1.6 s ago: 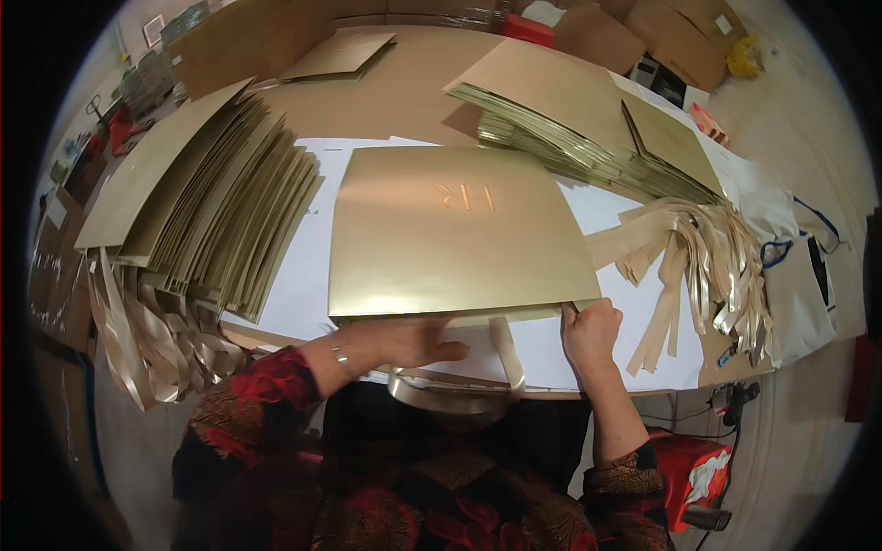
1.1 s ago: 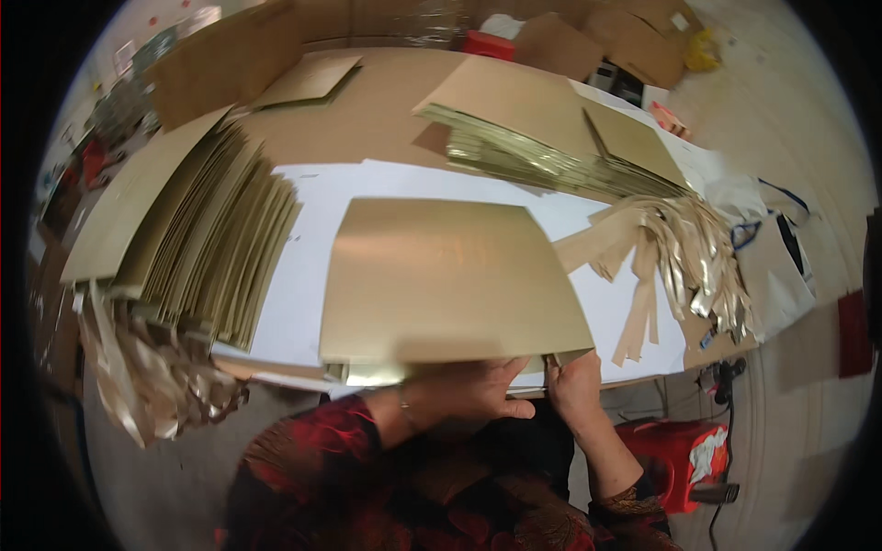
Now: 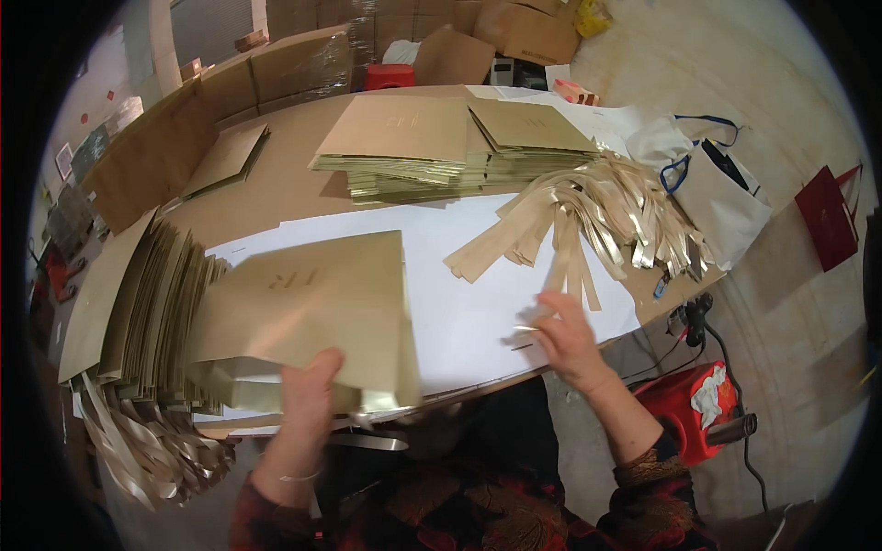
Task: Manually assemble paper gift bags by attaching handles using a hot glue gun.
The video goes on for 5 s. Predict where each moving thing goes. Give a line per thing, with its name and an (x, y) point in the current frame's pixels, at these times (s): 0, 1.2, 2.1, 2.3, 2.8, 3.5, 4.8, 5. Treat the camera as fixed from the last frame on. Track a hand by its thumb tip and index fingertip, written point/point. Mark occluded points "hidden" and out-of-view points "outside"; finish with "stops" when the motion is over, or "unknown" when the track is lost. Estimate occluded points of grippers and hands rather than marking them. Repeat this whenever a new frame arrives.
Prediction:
gold paper gift bag: (310, 317) (356, 299) (376, 287) (376, 288) (378, 289) (375, 290) (353, 275) (354, 280)
champagne satin ribbon: (565, 269) (474, 324) (455, 341) (454, 341) (449, 348) (467, 400) (431, 419) (455, 437)
left hand: (335, 353)/(335, 330) (350, 365)/(334, 330) (374, 356)/(367, 353) (376, 357)/(367, 354) (379, 359)/(368, 355) (365, 365)/(358, 350) (388, 318)/(377, 304) (408, 308)/(395, 290)
right hand: (533, 338)/(530, 323) (414, 390)/(416, 394) (389, 376)/(388, 380) (391, 379)/(393, 379) (384, 381)/(386, 381) (393, 421)/(394, 406) (437, 331)/(438, 338) (427, 334)/(432, 341)

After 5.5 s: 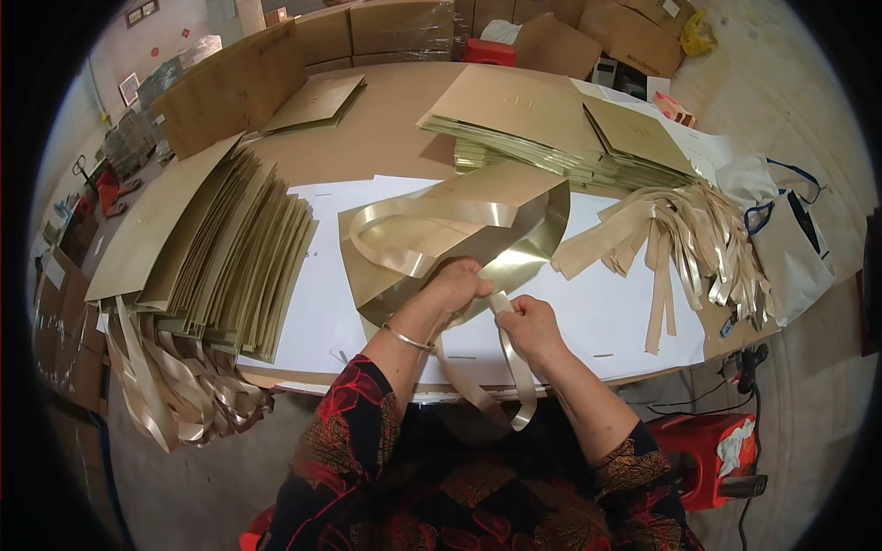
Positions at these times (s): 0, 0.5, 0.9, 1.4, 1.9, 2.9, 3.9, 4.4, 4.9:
gold paper gift bag: (452, 244) (452, 245) (453, 245) (454, 244) (450, 245) (436, 247) (435, 254) stops
champagne satin ribbon: (507, 419) (500, 416) (499, 418) (502, 419) (502, 416) (497, 419) (497, 432) (495, 430) (488, 429)
left hand: (496, 285)/(492, 282) (494, 290)/(492, 279) (497, 289)/(493, 277) (498, 296)/(491, 281) (451, 296)/(448, 288) (422, 332)/(408, 297) (375, 371)/(382, 356) (425, 361)/(441, 321) (424, 363)/(429, 340)
right hand: (502, 316)/(504, 321) (493, 304)/(501, 324) (492, 303)/(499, 321) (491, 307)/(511, 322) (498, 281)/(501, 275) (510, 293)/(509, 272) (530, 339)/(534, 335) (531, 337)/(531, 330) (457, 386)/(466, 364)

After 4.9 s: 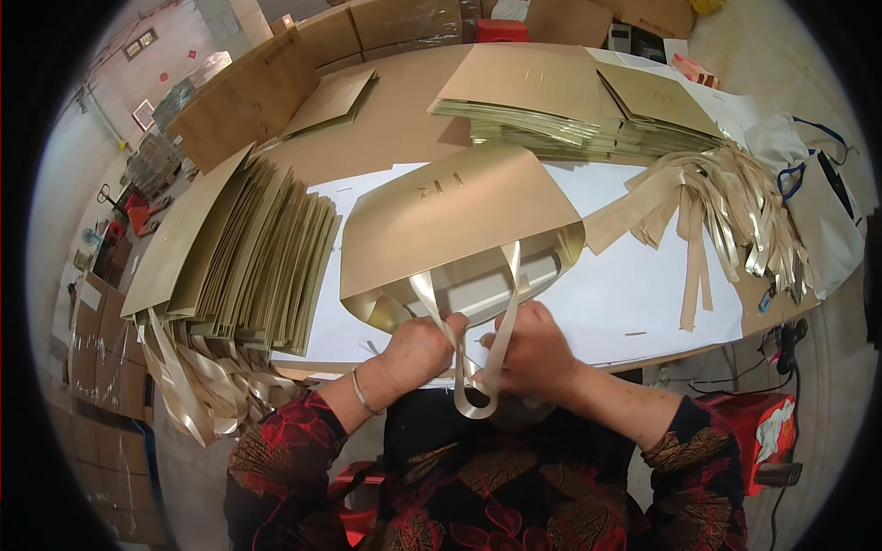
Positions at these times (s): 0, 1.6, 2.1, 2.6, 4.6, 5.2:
gold paper gift bag: (460, 237) (441, 248) (473, 238) stops
champagne satin ribbon: (517, 413) (533, 399) (540, 400) (528, 394) (545, 400) (529, 399)
black and red hot glue gun: (787, 342) (787, 342) (787, 342) (787, 342) (607, 325) (547, 341)
left hand: (453, 348)/(457, 325) (520, 316)/(529, 291) (529, 323)/(542, 304) (515, 315)/(525, 286) (482, 327)/(493, 313) (468, 376)/(477, 357)
right hand: (483, 370)/(492, 347) (457, 176)/(441, 175) (523, 92)/(518, 93) (808, 320)/(810, 347) (603, 386)/(603, 346) (557, 403)/(554, 371)

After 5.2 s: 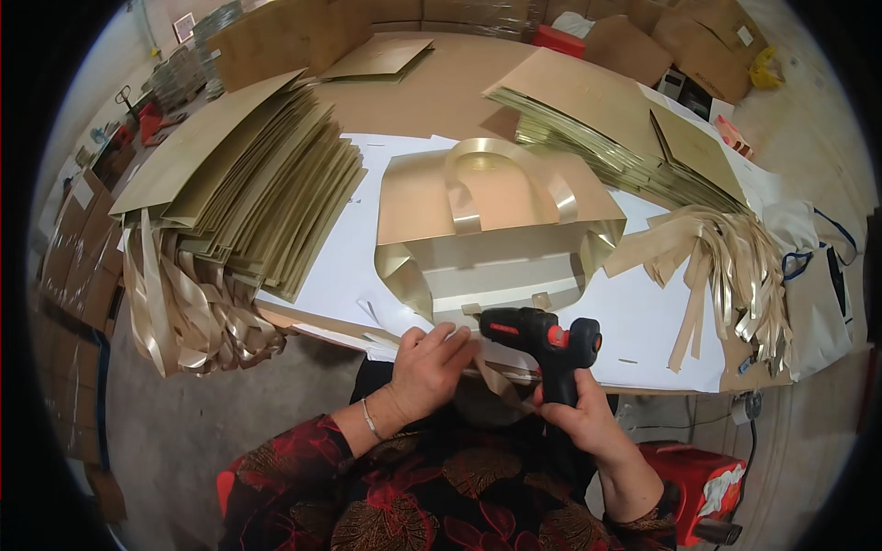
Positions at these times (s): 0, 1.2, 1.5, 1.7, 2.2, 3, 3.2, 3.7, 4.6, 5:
gold paper gift bag: (496, 231) (493, 218) (498, 220) (494, 221) (506, 222) (511, 212) (516, 209) (494, 211) (504, 267) (491, 276)
champagne satin ribbon: (515, 399) (492, 384) (497, 384) (525, 399) (530, 402) (522, 408) (526, 408) (497, 404) hidden hidden
black and red hot glue gun: (549, 346) (509, 300) (525, 302) (587, 302) (631, 340) (747, 409) (756, 405) stops
left hand: (459, 363)/(474, 345) (454, 362)/(466, 347) (453, 360)/(467, 347) (455, 360)/(467, 346) (454, 333)/(457, 324) (485, 280)/(483, 269) (542, 295)/(552, 257) (501, 327)/(498, 277) (464, 405)/(473, 354) (382, 396)/(397, 377)
right hand: (544, 409)/(546, 377) (511, 369)/(505, 323) (521, 366)/(524, 326) (569, 365)/(586, 319) (617, 407)/(634, 354) (759, 392)/(764, 395) (690, 330)/(697, 324) (574, 280)/(581, 278) (591, 368)/(592, 366) (587, 400)/(603, 372)

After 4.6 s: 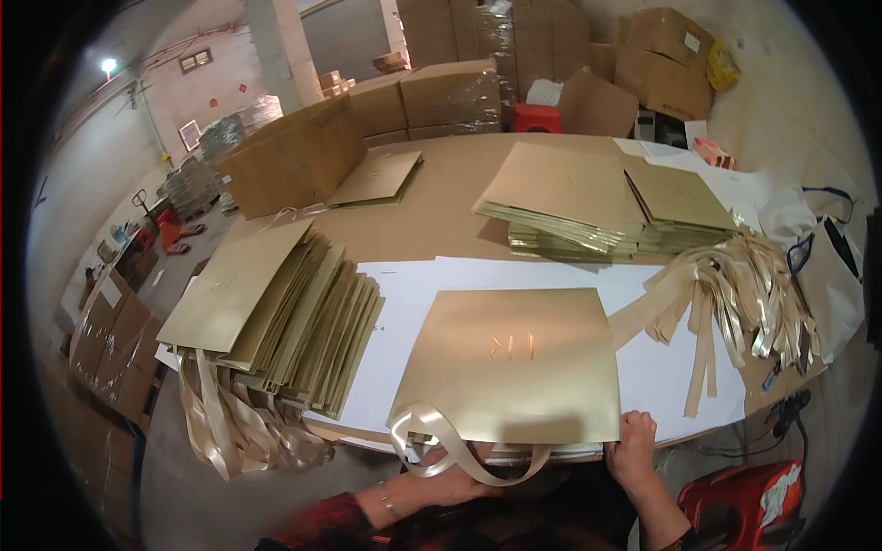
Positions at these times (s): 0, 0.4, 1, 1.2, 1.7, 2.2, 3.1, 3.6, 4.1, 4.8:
gold paper gift bag: (510, 369) (498, 382) (440, 378) (283, 296) (233, 291) (242, 276) stops
champagne satin ribbon: hidden hidden (461, 494) (361, 482) hidden hidden hidden hidden hidden hidden
gold paper gift bag: (562, 189) (562, 189) (562, 189) (562, 189) (562, 189) (548, 182) (521, 373) (530, 354) (508, 341) (505, 329)
left hand: (497, 486)/(499, 442) (423, 487)/(434, 470) (368, 454)/(366, 419) (153, 385)/(118, 342) (252, 331)/(259, 327) (193, 333)/(196, 312) (551, 477)/(567, 461) (523, 362)/(518, 344) (461, 333)/(455, 334) (485, 392)/(481, 370)
right hand: (611, 432)/(611, 430) (608, 462)/(620, 433) (591, 411)/(584, 395) (462, 355)/(450, 344) (322, 293)/(335, 287) (574, 242)/(583, 209) (550, 432)/(556, 416) (511, 444)/(508, 434) (552, 360)/(553, 341) (622, 351)/(616, 342)

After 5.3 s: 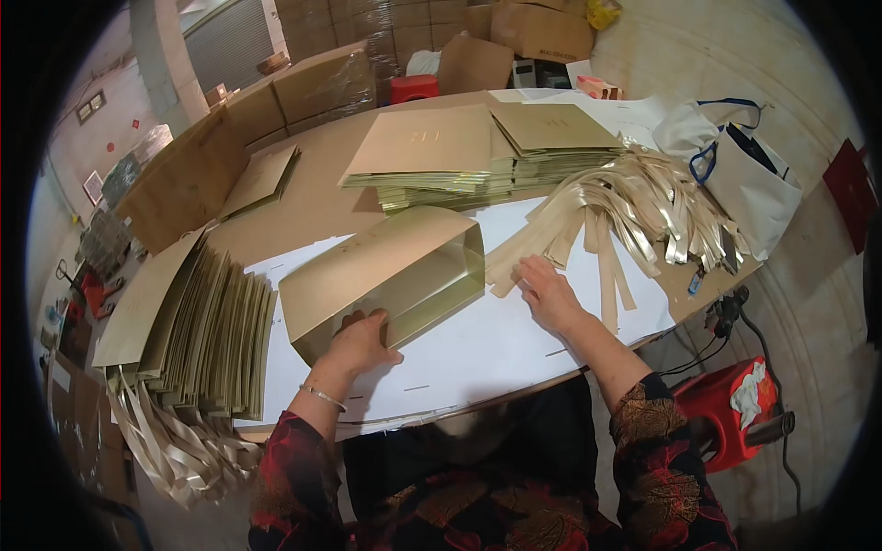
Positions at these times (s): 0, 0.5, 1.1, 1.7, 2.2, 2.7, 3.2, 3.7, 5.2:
gold paper gift bag: (383, 280) (384, 278) (382, 281) (382, 282) (378, 288) (372, 292) (371, 291) stops
champagne satin ribbon: hidden (544, 260) (540, 270) (540, 272) (545, 261) (527, 371) (506, 373) (505, 373) (512, 469)
left hand: (395, 360)/(382, 316) (397, 361)/(386, 318) (402, 361)/(389, 319) (404, 362)/(391, 319) (395, 353)/(389, 318) (398, 337)/(394, 330) (396, 334)/(394, 329) (397, 339)/(397, 331) (388, 345)/(385, 332)
right hand: (519, 290)/(517, 283) (522, 288)/(521, 290) (514, 304)/(522, 301) (528, 323)/(525, 315) (529, 300)/(523, 296) (403, 361)/(416, 367) (398, 355)/(403, 368) (395, 356)/(397, 368) unknown

